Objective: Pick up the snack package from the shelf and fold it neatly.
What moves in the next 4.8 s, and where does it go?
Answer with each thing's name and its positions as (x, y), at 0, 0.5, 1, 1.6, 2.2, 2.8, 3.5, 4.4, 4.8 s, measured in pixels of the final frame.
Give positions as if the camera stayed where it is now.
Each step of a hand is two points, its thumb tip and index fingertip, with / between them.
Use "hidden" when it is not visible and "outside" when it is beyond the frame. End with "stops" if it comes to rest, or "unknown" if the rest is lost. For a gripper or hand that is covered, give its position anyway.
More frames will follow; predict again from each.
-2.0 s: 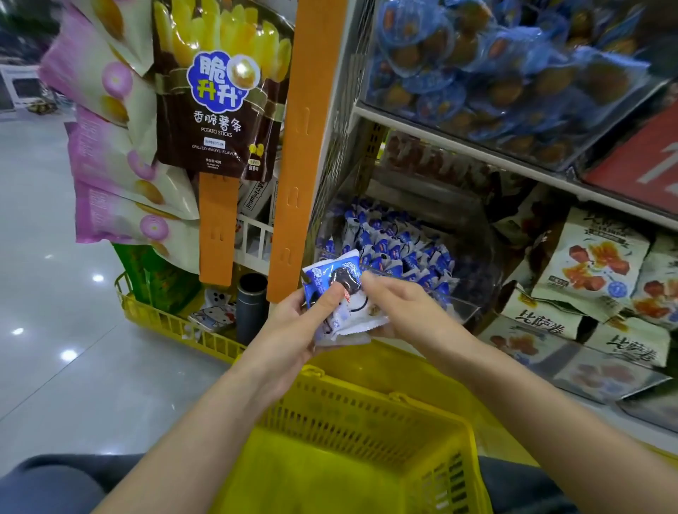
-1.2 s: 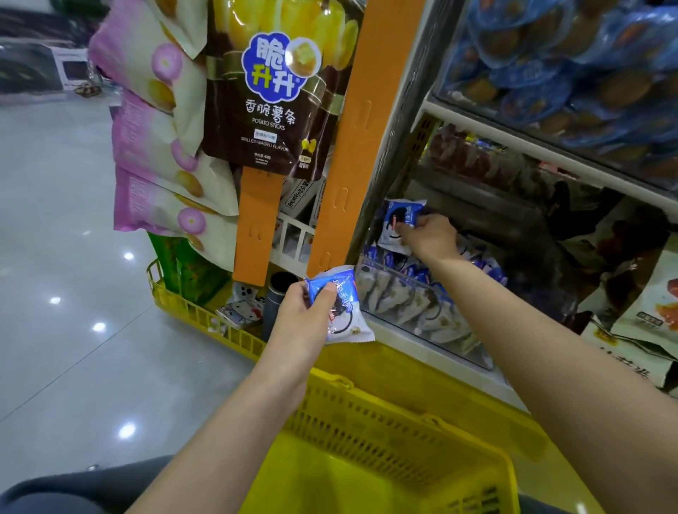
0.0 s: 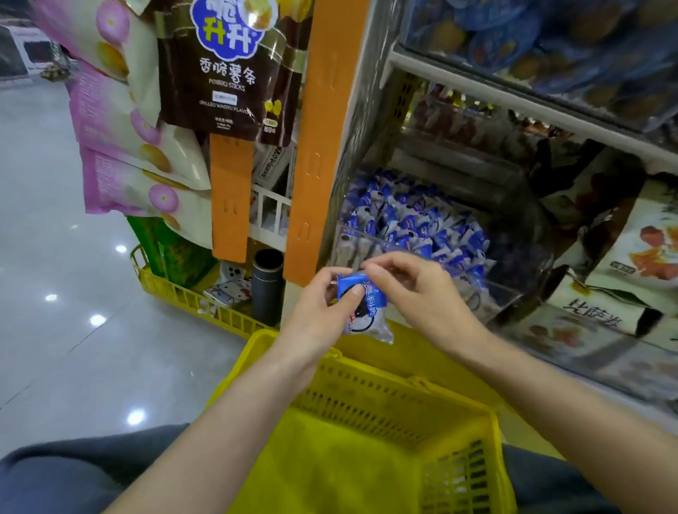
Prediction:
blue and white Oreo packet: (363, 307) (390, 363) (398, 353) (387, 359) (391, 376) (379, 323) (396, 332) (383, 354) (391, 349)
left hand: (359, 283)/(363, 271) (400, 329)/(399, 334) (400, 337)/(393, 331) (385, 332)/(391, 335) (390, 332)/(396, 343) (366, 301)/(387, 314) (398, 342)/(389, 317) (376, 330)/(371, 323) (381, 342)/(384, 318)
right hand: (367, 266)/(358, 267) (398, 326)/(401, 335) (416, 321)/(419, 328) (380, 359)/(386, 329) (396, 342)/(396, 341) (392, 352)/(388, 347) (402, 324)/(389, 328) (375, 355)/(377, 332) (385, 349)/(382, 329)

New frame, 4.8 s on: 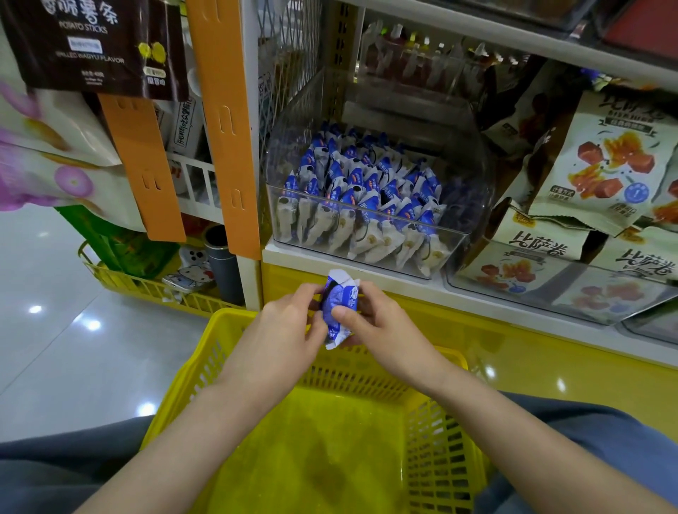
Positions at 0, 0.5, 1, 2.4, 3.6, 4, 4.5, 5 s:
blue and white Oreo packet: (338, 308) (341, 306) (329, 313) (332, 298) (264, 214) (295, 233) (307, 269) (323, 276)
blue and white Oreo packet: hidden hidden hidden hidden (350, 128) (327, 268) (293, 293) (272, 246)
left hand: (325, 303)/(329, 278) (348, 301)/(347, 281) (313, 282)/(316, 296) (344, 297)/(339, 285) (258, 211)/(254, 195) (279, 227)/(294, 226) (309, 253)/(308, 242) (291, 242)/(270, 219)
right hand: (330, 309)/(328, 290) (323, 322)/(343, 283) (331, 291)/(333, 281) (350, 269)/(349, 281) (353, 111)/(359, 110) (325, 236)/(322, 239) (311, 249)/(319, 244) (316, 276)/(309, 257)

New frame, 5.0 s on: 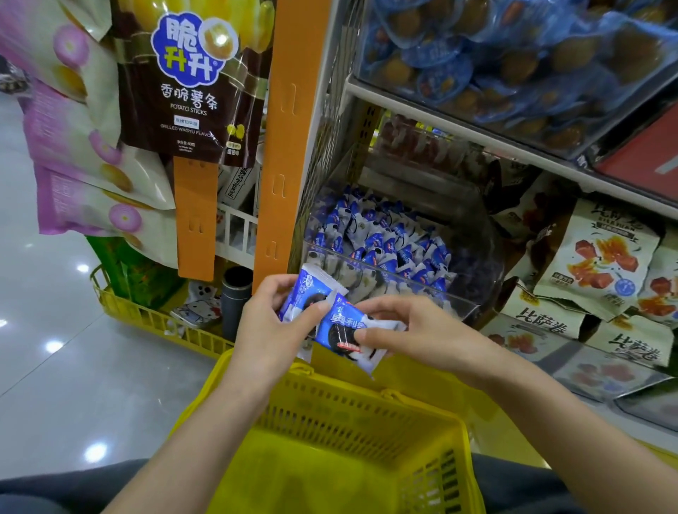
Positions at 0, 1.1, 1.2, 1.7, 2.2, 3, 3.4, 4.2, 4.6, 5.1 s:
blue and white Oreo packet: (355, 333) (361, 230) (361, 235) hidden hidden hidden hidden hidden hidden hidden
blue and white Oreo packet: (310, 300) (286, 275) (289, 276) (291, 275) (329, 313) (360, 392) (361, 338) (362, 395) (363, 334) (357, 342)
left hand: (328, 298)/(311, 276) (280, 251)/(272, 241) (282, 252)/(272, 242) (285, 250)/(277, 241) (326, 294)/(321, 280) (362, 346)/(364, 359) (333, 326)/(344, 330) (356, 346)/(361, 366) (330, 317)/(354, 342) (348, 331)/(363, 330)
right hand: (350, 332)/(342, 314) (356, 229)/(372, 223) (353, 232)/(366, 235) (345, 218)/(350, 237) (347, 274)/(338, 276) (364, 354)/(367, 358) (381, 346)/(385, 344) (360, 355)/(360, 359) (385, 333)/(383, 335) (370, 339)/(356, 338)

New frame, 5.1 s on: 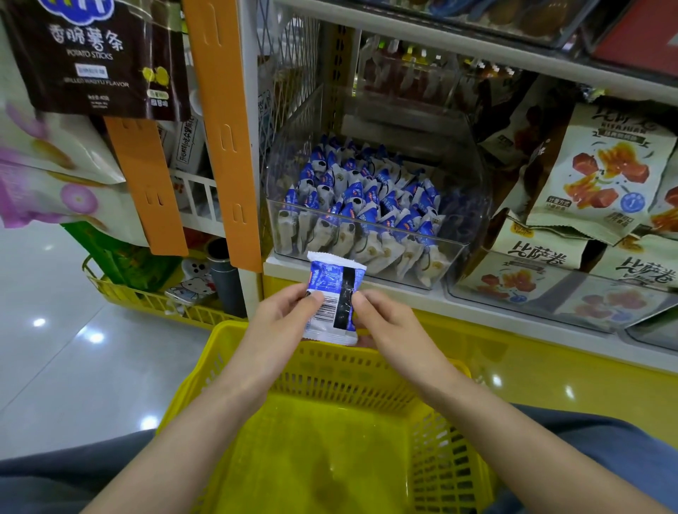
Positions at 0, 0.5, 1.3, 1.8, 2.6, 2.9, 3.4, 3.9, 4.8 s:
blue and white Oreo packet: (333, 299) (341, 303) (323, 328) (335, 312) (331, 325) (314, 266) (270, 228) (273, 222) (295, 246)
blue and white Oreo packet: hidden hidden hidden hidden hidden hidden hidden (348, 137) (257, 247)
left hand: (321, 289)/(337, 286) (338, 307)/(339, 281) (309, 297)/(306, 316) (322, 305)/(329, 289) (315, 282)/(337, 297) (316, 272)/(316, 254) (274, 231)/(269, 217) (270, 224)/(269, 210) (301, 245)/(286, 233)
right hand: (346, 295)/(332, 295) (342, 302)/(338, 288) (312, 331)/(324, 305) (328, 308)/(338, 287) (331, 298)/(337, 296) (339, 222)/(327, 215) (350, 182)/(365, 190) (360, 112)/(364, 115) (301, 237)/(297, 210)

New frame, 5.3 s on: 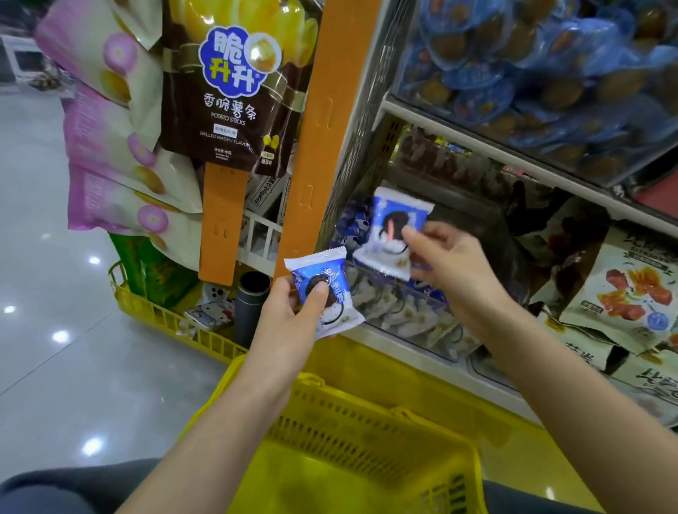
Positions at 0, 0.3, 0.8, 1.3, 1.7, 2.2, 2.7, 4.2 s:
blue and white Oreo packet: (393, 233) (397, 232) (384, 243) hidden hidden hidden hidden hidden
blue and white Oreo packet: (324, 293) (322, 291) (327, 283) (335, 291) (369, 346) (372, 392) (384, 355) (381, 384)
left hand: (319, 278)/(323, 279) (319, 279)/(322, 277) (323, 268)/(323, 261) (330, 274)/(329, 267) (369, 335)/(373, 316) (372, 349)/(376, 361) (383, 360)/(369, 336) (373, 360)/(365, 344)
right hand: (402, 226)/(398, 230) (396, 226)/(407, 223) (373, 242)/(390, 249) (386, 220)/(387, 220) (370, 318)/(371, 319) (370, 363)/(381, 365) (411, 339)/(411, 347) (393, 351)/(394, 360)

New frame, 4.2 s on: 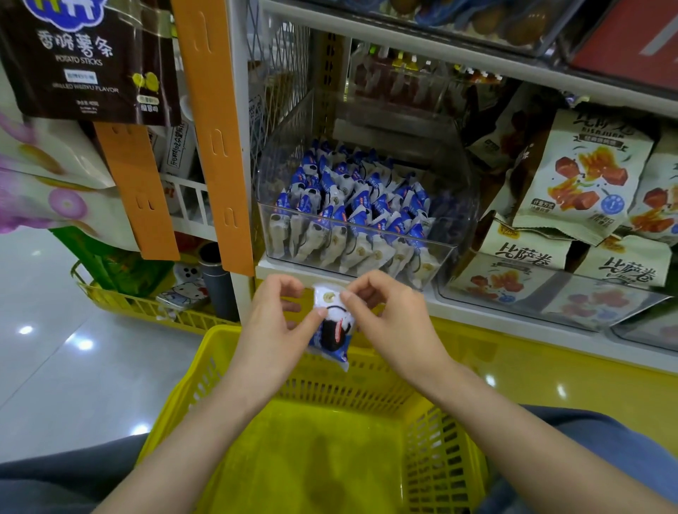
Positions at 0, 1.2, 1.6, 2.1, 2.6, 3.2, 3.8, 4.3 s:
blue and white Oreo packet: (333, 326) (317, 319) (311, 320) (293, 304) (321, 302) (309, 290) (274, 251) (273, 235)
left hand: (323, 304)/(309, 290) (329, 304)/(322, 310) (317, 299)/(311, 301) (290, 286)/(299, 286) (302, 281)/(307, 278) (304, 281)/(310, 277) (279, 245)/(280, 239) (277, 228)/(277, 221)
right hand: (340, 291)/(342, 300) (332, 305)/(320, 288) (327, 305)/(318, 289) (297, 332)/(300, 292) (327, 297)/(329, 304) (320, 313)/(319, 288) (365, 184)/(359, 168) (354, 197)/(372, 200)

